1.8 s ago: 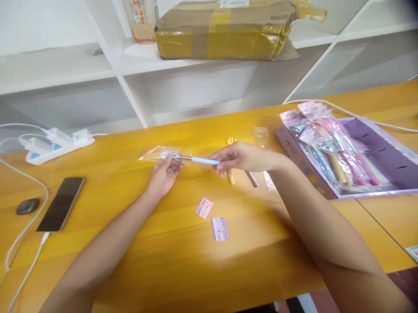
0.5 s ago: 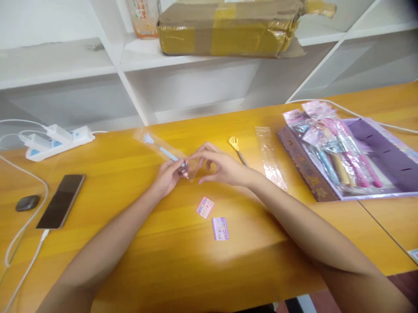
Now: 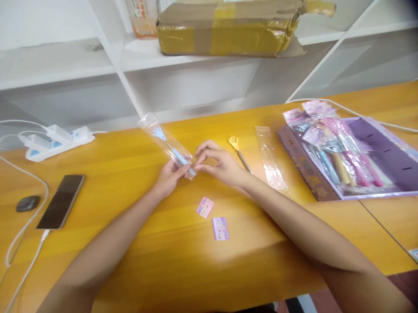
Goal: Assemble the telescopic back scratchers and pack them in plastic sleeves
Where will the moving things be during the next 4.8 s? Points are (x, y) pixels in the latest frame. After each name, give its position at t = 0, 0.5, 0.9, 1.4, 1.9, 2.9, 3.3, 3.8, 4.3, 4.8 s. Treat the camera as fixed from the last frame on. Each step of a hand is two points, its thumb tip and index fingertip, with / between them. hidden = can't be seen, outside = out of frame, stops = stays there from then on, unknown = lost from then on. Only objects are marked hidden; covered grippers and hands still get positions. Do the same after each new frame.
blue back scratcher: (172, 150) (176, 153) (179, 155) (179, 155) (184, 155) (178, 217) (183, 219) (187, 230) (188, 228) (189, 226)
clear plastic sleeve: (167, 145) (169, 146) (174, 150) (174, 152) (179, 150) (178, 219) (184, 223) (187, 235) stops
pink label card: (205, 207) (205, 207) (205, 207) (205, 207) (205, 207) (206, 211) (207, 195) (197, 163) (196, 167) (194, 171)
left hand: (189, 164)/(188, 160) (196, 174)/(192, 164) (194, 170)/(194, 164) (191, 167)/(192, 163) (196, 172)/(196, 166) (179, 156)/(177, 158) (186, 161)/(182, 157) (191, 164)/(189, 162) (191, 165)/(191, 161) (191, 166)/(193, 160)
right hand: (195, 168)/(198, 169) (194, 165)/(197, 167) (198, 163)/(202, 168) (205, 172)/(199, 165) (198, 167)/(198, 164) (214, 213)/(206, 204) (209, 201)/(204, 197) (200, 165)/(196, 159) (200, 168)/(194, 161) (197, 172)/(192, 156)

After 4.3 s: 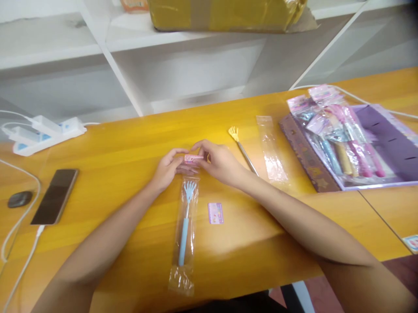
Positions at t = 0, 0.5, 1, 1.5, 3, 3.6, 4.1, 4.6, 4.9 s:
blue back scratcher: (185, 222) (186, 219) (186, 218) (183, 219) (184, 210) (188, 201) (195, 181) hidden hidden
clear plastic sleeve: (185, 226) (186, 225) (186, 223) (183, 223) (184, 215) (188, 202) (192, 176) hidden hidden
pink label card: (193, 159) (191, 164) (189, 166) (187, 168) (191, 159) (194, 150) (182, 128) hidden hidden
left hand: (188, 157)/(188, 153) (188, 158)/(190, 152) (186, 156)/(188, 152) (185, 155)/(188, 150) (192, 161)/(198, 158) (191, 161)/(194, 157) (178, 150)/(181, 145) (184, 154)/(190, 151) (186, 156)/(195, 156)
right hand: (197, 160)/(192, 153) (195, 164)/(189, 148) (196, 158)/(189, 150) (196, 161)/(189, 158) (193, 163)/(188, 153) (196, 150)/(198, 137) (193, 183)/(195, 175) unknown

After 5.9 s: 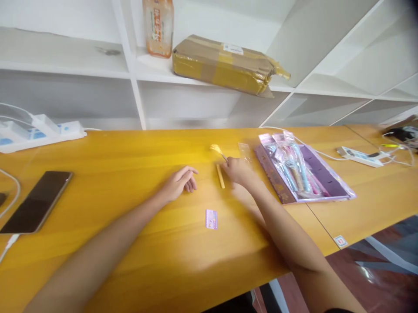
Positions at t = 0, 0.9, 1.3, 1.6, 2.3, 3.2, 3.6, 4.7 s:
yellow claw on telescopic metal rod: (223, 156) (238, 141) (231, 146) (230, 148) (230, 149) (229, 149) (237, 142) (225, 148)
yellow handle grip: (220, 176) (204, 178) (196, 179) (195, 178) (195, 178) (194, 177) (197, 172) (195, 172)
right hand: (222, 164)/(226, 170) (229, 128)/(231, 153) (228, 132)/(223, 158) (228, 136)/(223, 161) (230, 138)/(223, 163) (237, 123)/(235, 144) (241, 118)/(237, 131) (224, 132)/(221, 139)

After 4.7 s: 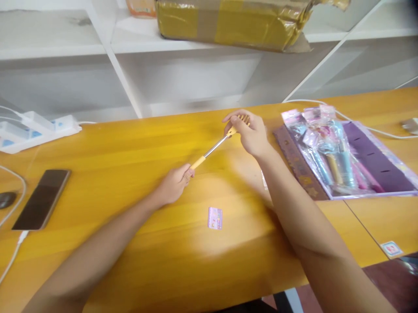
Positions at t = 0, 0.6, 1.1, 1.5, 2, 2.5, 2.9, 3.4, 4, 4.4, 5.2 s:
yellow claw on telescopic metal rod: (226, 137) (221, 141) (218, 144) (219, 144) (223, 149) (214, 187) (210, 182) (206, 196) (212, 193) (201, 198) (196, 191)
yellow handle grip: (197, 163) (196, 164) (196, 165) (197, 165) (192, 164) (187, 184) (122, 187) (79, 204) (120, 198) (184, 199) (173, 192)
left hand: (192, 170)/(190, 179) (192, 169)/(190, 179) (193, 169)/(190, 179) (194, 169)/(191, 180) (190, 169)/(187, 174) (177, 187)/(175, 192) (109, 189)/(109, 195) (65, 200)/(66, 211) (111, 199)/(110, 207) (175, 201)/(175, 204) (162, 195)/(163, 200)
right hand: (228, 114)/(225, 124) (222, 122)/(220, 130) (221, 124)/(218, 130) (221, 124)/(218, 131) (227, 143)/(222, 135) (229, 186)/(230, 189) (297, 177)/(287, 181) (311, 186)/(308, 188) (295, 185)/(294, 194) (216, 193)/(213, 196) (220, 188)/(216, 190)

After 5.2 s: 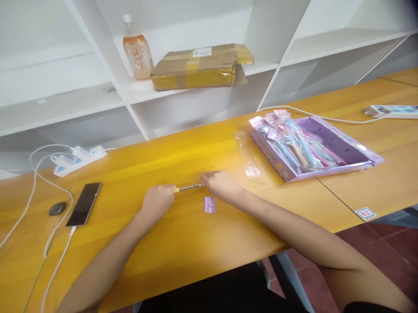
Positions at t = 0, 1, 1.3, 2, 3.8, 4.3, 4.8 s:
yellow claw on telescopic metal rod: (193, 186) (203, 187) (202, 179) (192, 176) (202, 173) (202, 179) (204, 179)
yellow handle grip: (176, 190) (114, 202) (120, 197) (170, 182) (125, 186) (119, 194) (127, 194)
left hand: (168, 191)/(169, 196) (111, 200)/(112, 206) (117, 196)/(116, 204) (161, 184)/(163, 190) (127, 184)/(127, 191) (117, 188)/(114, 199) (123, 191)/(123, 199)

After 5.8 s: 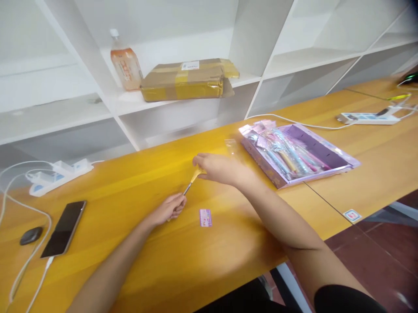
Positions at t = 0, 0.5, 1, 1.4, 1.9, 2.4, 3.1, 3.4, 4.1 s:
yellow claw on telescopic metal rod: (191, 182) (187, 174) (182, 173) (180, 170) (175, 171) (197, 144) (176, 177) (172, 180) (146, 174)
yellow handle grip: (173, 212) (174, 206) (172, 202) (172, 200) (172, 197) (199, 172) hidden hidden (176, 171)
clear plastic sleeve: (233, 150) (233, 150) (206, 161) (177, 172) (156, 168) (132, 174) (133, 173) (135, 170) (126, 174)
left hand: (187, 196)/(182, 205) (183, 192)/(183, 199) (180, 190)/(180, 185) (183, 195)/(186, 198) (184, 194)/(182, 198) (161, 179)/(162, 179) (158, 177)/(158, 178) (161, 178)/(162, 180) (147, 173)/(148, 176)
right hand: (202, 173)/(197, 167) (238, 154)/(244, 154) unknown

